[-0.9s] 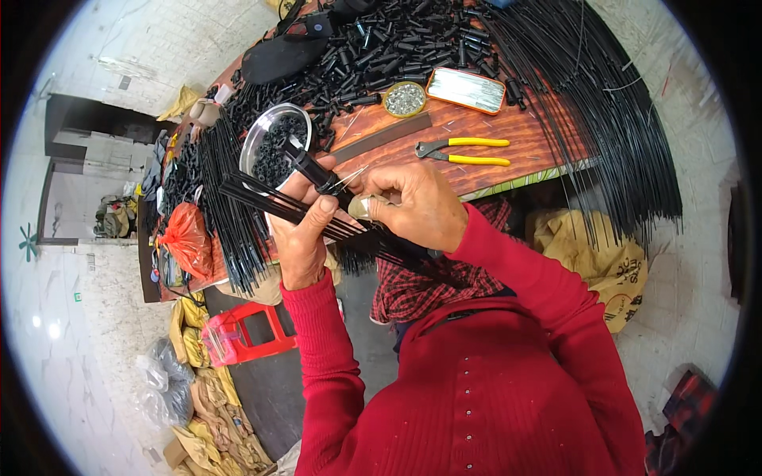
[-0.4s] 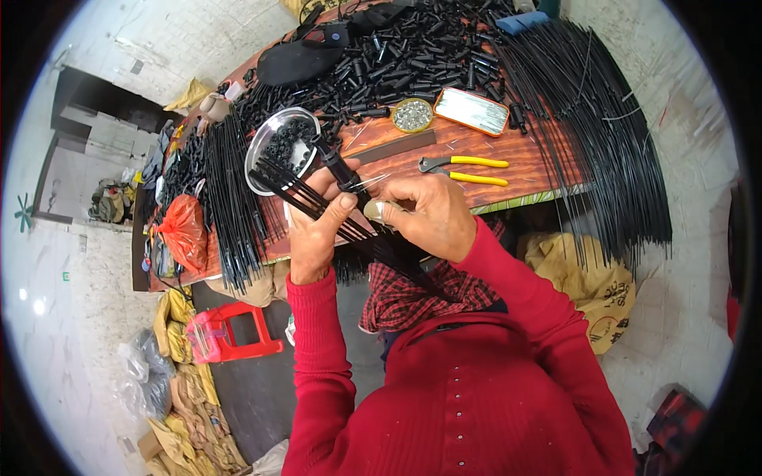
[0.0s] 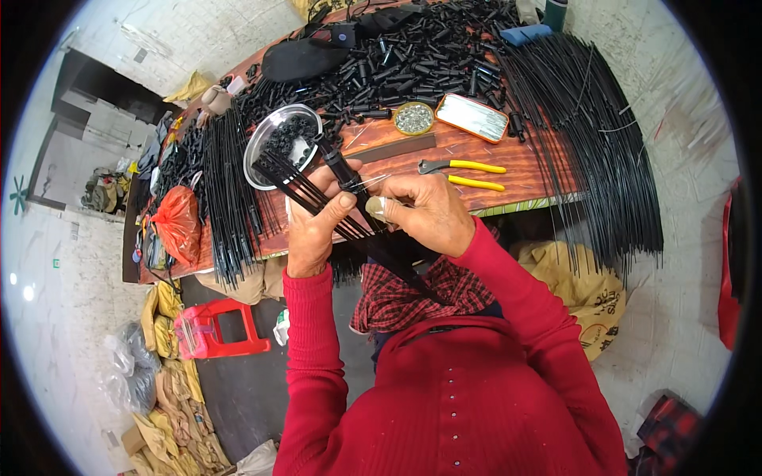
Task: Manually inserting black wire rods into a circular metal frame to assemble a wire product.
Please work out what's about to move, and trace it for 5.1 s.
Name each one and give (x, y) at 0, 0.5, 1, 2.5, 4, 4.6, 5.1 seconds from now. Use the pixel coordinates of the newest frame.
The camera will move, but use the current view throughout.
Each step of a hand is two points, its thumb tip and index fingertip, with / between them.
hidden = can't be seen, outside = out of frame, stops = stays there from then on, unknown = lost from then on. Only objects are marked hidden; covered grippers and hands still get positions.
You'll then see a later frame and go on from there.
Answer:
black umbrella frame with wire ribs: (360, 226) (356, 222) (358, 219) (356, 221) (277, 239) (291, 238) (333, 229)
left hand: (357, 195)/(351, 164) (350, 196)/(343, 161) (350, 188)/(347, 158) (355, 194)/(341, 162) (226, 204)/(216, 168) (237, 222)/(219, 186) (325, 210)/(316, 173)
right hand: (375, 203)/(386, 211) (371, 205)/(385, 211) (376, 200)/(385, 192) (363, 204)/(374, 200) (417, 280)/(427, 289) (439, 296)/(446, 296) (474, 297)/(469, 290)

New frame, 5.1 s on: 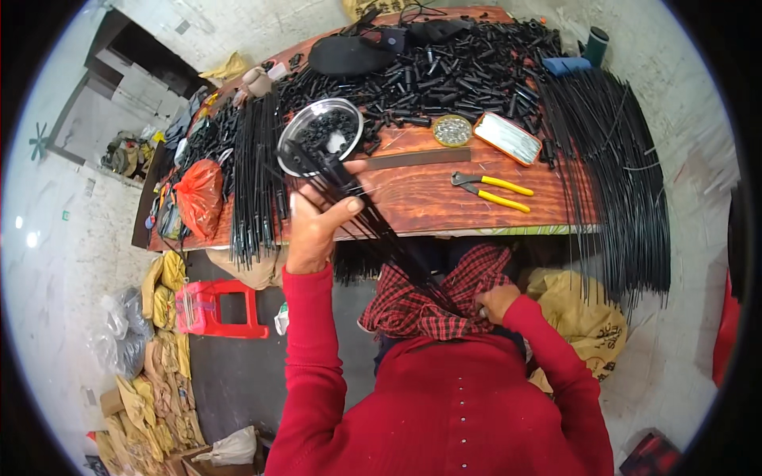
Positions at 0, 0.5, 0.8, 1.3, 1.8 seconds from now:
black umbrella frame with wire ribs: (369, 221) (379, 227) (381, 223) (387, 218) (385, 217)
left hand: (366, 201)/(360, 165) (374, 207)/(370, 166) (375, 209)/(370, 168) (390, 203)/(384, 169) (398, 201)/(390, 169)
right hand: (483, 314)/(479, 306) (408, 238)/(413, 228) (398, 216)/(409, 221) (420, 207)/(414, 184) (408, 217)/(414, 198)

